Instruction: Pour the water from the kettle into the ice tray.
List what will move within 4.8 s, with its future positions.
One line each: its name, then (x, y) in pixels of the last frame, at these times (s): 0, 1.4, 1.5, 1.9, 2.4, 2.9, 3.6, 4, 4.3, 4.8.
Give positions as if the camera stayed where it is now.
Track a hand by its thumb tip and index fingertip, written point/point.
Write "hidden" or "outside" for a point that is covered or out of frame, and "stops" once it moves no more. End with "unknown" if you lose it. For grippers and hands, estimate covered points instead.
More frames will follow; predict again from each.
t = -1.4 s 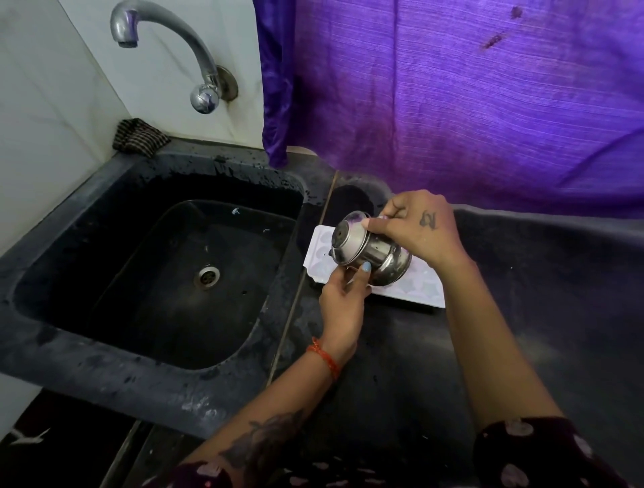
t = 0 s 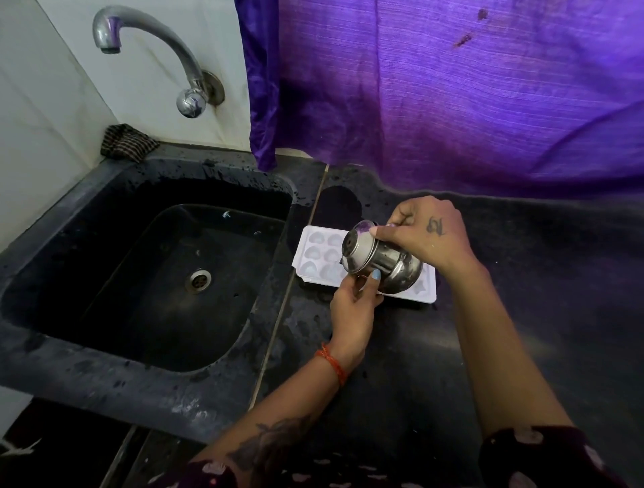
small steel kettle: (381, 259) (401, 262) (400, 262) (404, 264) (404, 263) (419, 266) (427, 269) (427, 269) (430, 268) (450, 268)
left hand: (375, 272)/(377, 268) (395, 274)/(398, 273) (394, 274)/(397, 273) (396, 277)/(398, 276) (399, 276)/(401, 274) (415, 277)/(416, 275) (417, 281)/(419, 281) (419, 282)/(421, 281) (431, 278)/(426, 285) (441, 281)/(442, 285)
right hand: (369, 224)/(387, 233) (392, 226)/(409, 238) (391, 227)/(408, 238) (392, 229)/(410, 238) (397, 229)/(415, 240) (416, 230)/(431, 241) (415, 232)/(435, 245) (416, 232)/(436, 245) (424, 234)/(440, 246) (447, 232)/(462, 245)

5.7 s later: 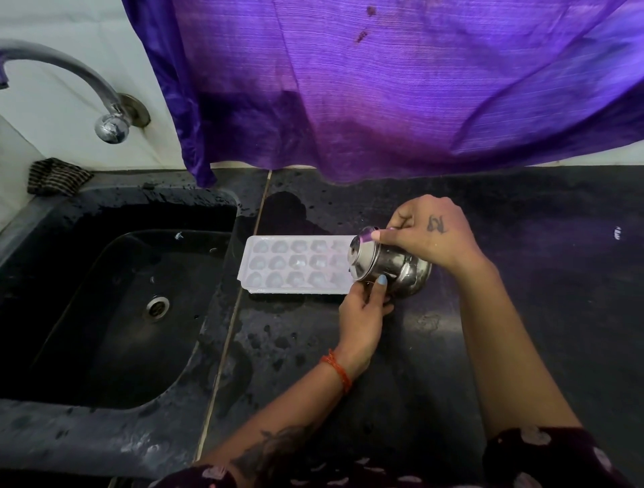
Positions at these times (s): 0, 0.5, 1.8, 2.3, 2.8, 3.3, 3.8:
small steel kettle: (389, 264) (393, 262) (415, 268) (413, 265) (387, 247) (333, 225) (287, 191)
left hand: (380, 277)/(384, 279) (388, 275)/(390, 280) (405, 280)/(408, 282) (406, 277)/(408, 281) (385, 263)/(381, 258) (333, 239)/(324, 225) (289, 201)/(276, 187)
right hand: (368, 228)/(387, 238) (382, 228)/(397, 238) (396, 232)/(414, 242) (398, 230)/(418, 242) (397, 220)/(407, 230) (351, 205)/(358, 214) (309, 180)/(312, 186)

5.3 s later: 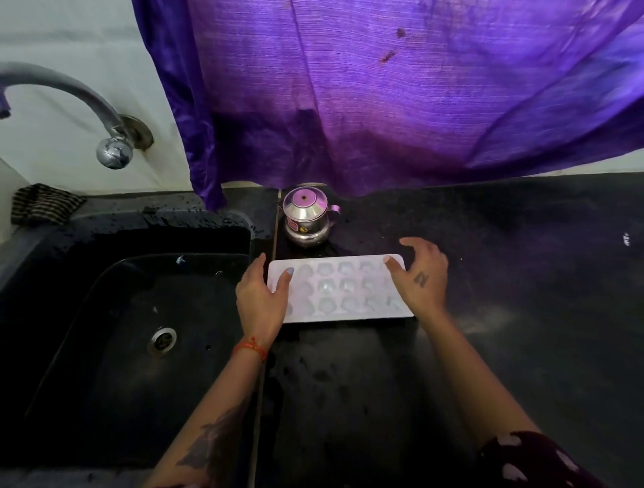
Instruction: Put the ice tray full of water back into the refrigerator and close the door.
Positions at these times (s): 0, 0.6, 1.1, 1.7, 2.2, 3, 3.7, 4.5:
white ice tray: (339, 288) (339, 287) (318, 289) (243, 312) (198, 349) outside outside hidden
left hand: (288, 269)/(261, 255) (270, 296)/(274, 297) (243, 302)/(245, 300) (154, 347)/(166, 348) (98, 428)/(117, 423) outside unknown
right hand: (388, 256)/(402, 241) (408, 293)/(400, 291) (385, 290)/(381, 285) (311, 299)/(305, 297) (267, 316)/(263, 307) (218, 424)/(208, 414) outside unknown

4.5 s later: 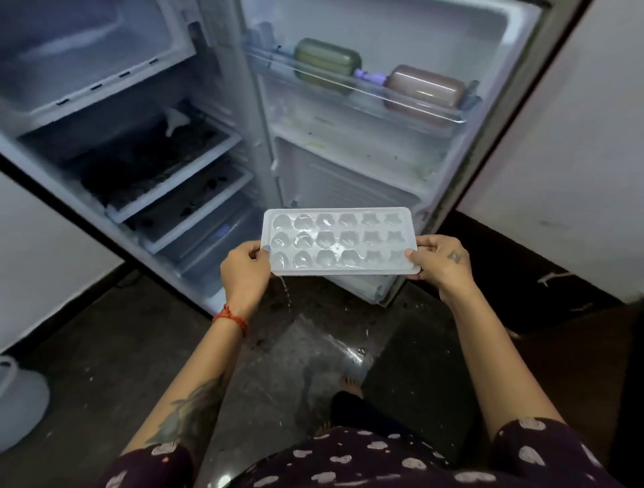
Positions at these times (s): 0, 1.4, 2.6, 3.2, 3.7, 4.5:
white ice tray: (340, 241) (149, 127) (92, 59) (93, 58) (87, 57) (81, 54)
left hand: (267, 245)/(277, 254) (70, 153)/(81, 153) (27, 82)/(39, 84) (29, 87)/(44, 85) (22, 84)/(36, 80) (36, 62)/(11, 63)
right hand: (406, 252)/(408, 242) (214, 114)/(212, 112) (144, 41)/(149, 43) (142, 42)/(144, 37) (136, 41)/(139, 35) (123, 27)/(139, 39)

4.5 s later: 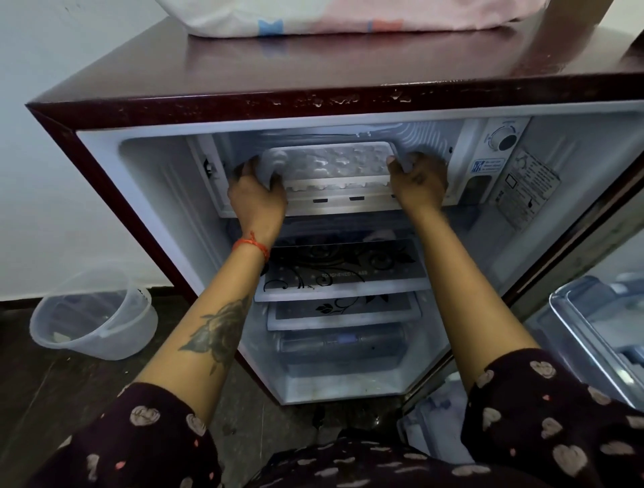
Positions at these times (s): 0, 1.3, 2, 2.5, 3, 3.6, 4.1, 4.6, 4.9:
white ice tray: (327, 167) (332, 180) stops
left hand: (277, 168)/(259, 158) (335, 479)/(296, 402) outside unknown
right hand: (390, 155)/(399, 167) outside/(397, 409) unknown

